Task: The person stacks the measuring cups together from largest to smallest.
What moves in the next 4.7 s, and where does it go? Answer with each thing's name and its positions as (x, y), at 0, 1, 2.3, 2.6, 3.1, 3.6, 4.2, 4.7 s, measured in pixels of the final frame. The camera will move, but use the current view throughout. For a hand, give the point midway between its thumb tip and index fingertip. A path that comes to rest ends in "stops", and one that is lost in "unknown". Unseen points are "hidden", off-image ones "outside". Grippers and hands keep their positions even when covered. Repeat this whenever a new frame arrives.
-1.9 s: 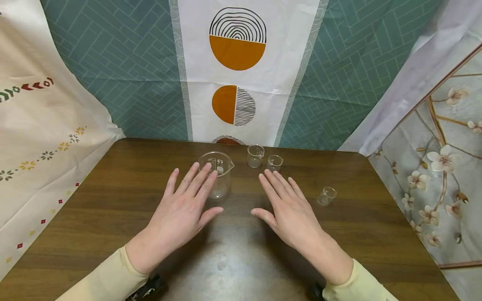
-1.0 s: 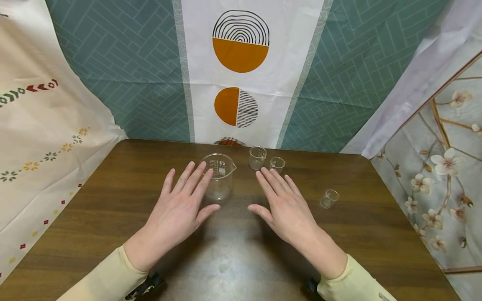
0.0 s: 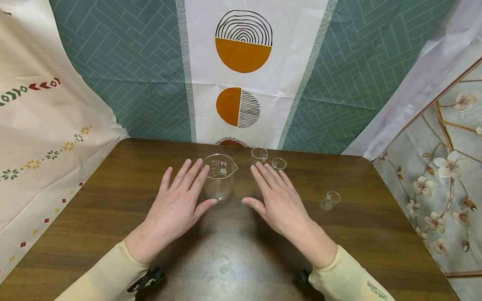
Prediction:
right hand: (246, 184) (243, 178) (235, 173) unknown

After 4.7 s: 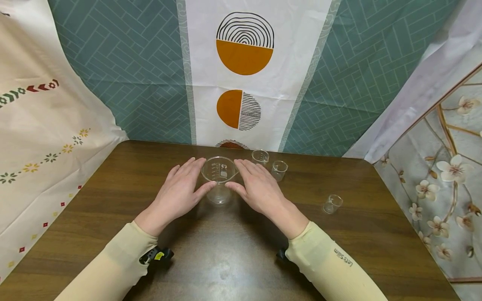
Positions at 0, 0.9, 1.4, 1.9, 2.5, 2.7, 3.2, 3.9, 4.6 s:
large glass beaker: (219, 180) (222, 185) (226, 191) (231, 197) (234, 203) (234, 204) (234, 207) (234, 209) (234, 211)
left hand: (207, 172) (211, 176) (215, 181) unknown
right hand: (229, 173) (232, 177) (236, 182) (240, 189) (243, 196) (242, 197) (244, 200) (244, 202) unknown

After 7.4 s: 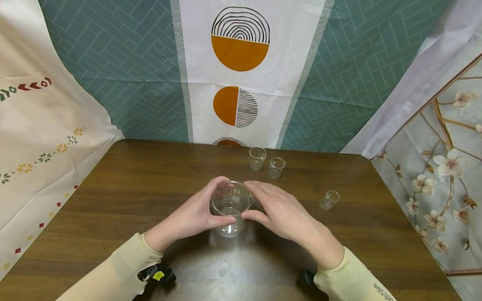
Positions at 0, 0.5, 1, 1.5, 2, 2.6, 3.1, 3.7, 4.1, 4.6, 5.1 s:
right hand: (241, 200) (242, 196) (243, 191) (245, 188) (247, 184) (247, 177) (248, 172) (248, 168) (249, 166) (250, 162) (251, 159)

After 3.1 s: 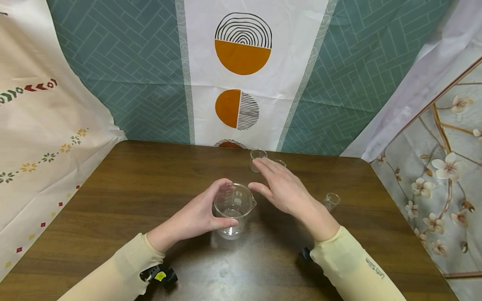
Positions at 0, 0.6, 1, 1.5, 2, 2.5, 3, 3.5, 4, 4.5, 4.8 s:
right hand: (250, 174) (250, 169) (251, 167) (251, 164) (253, 161) (254, 159) (256, 157) (256, 156) stops

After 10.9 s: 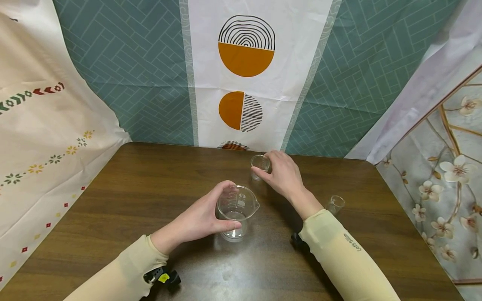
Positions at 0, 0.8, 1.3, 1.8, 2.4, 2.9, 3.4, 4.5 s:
medium glass beaker: (260, 167) (260, 170) (261, 170) (261, 171) (261, 174) stops
right hand: (257, 164) (258, 166) (258, 167) (258, 168) (259, 171) (259, 174) stops

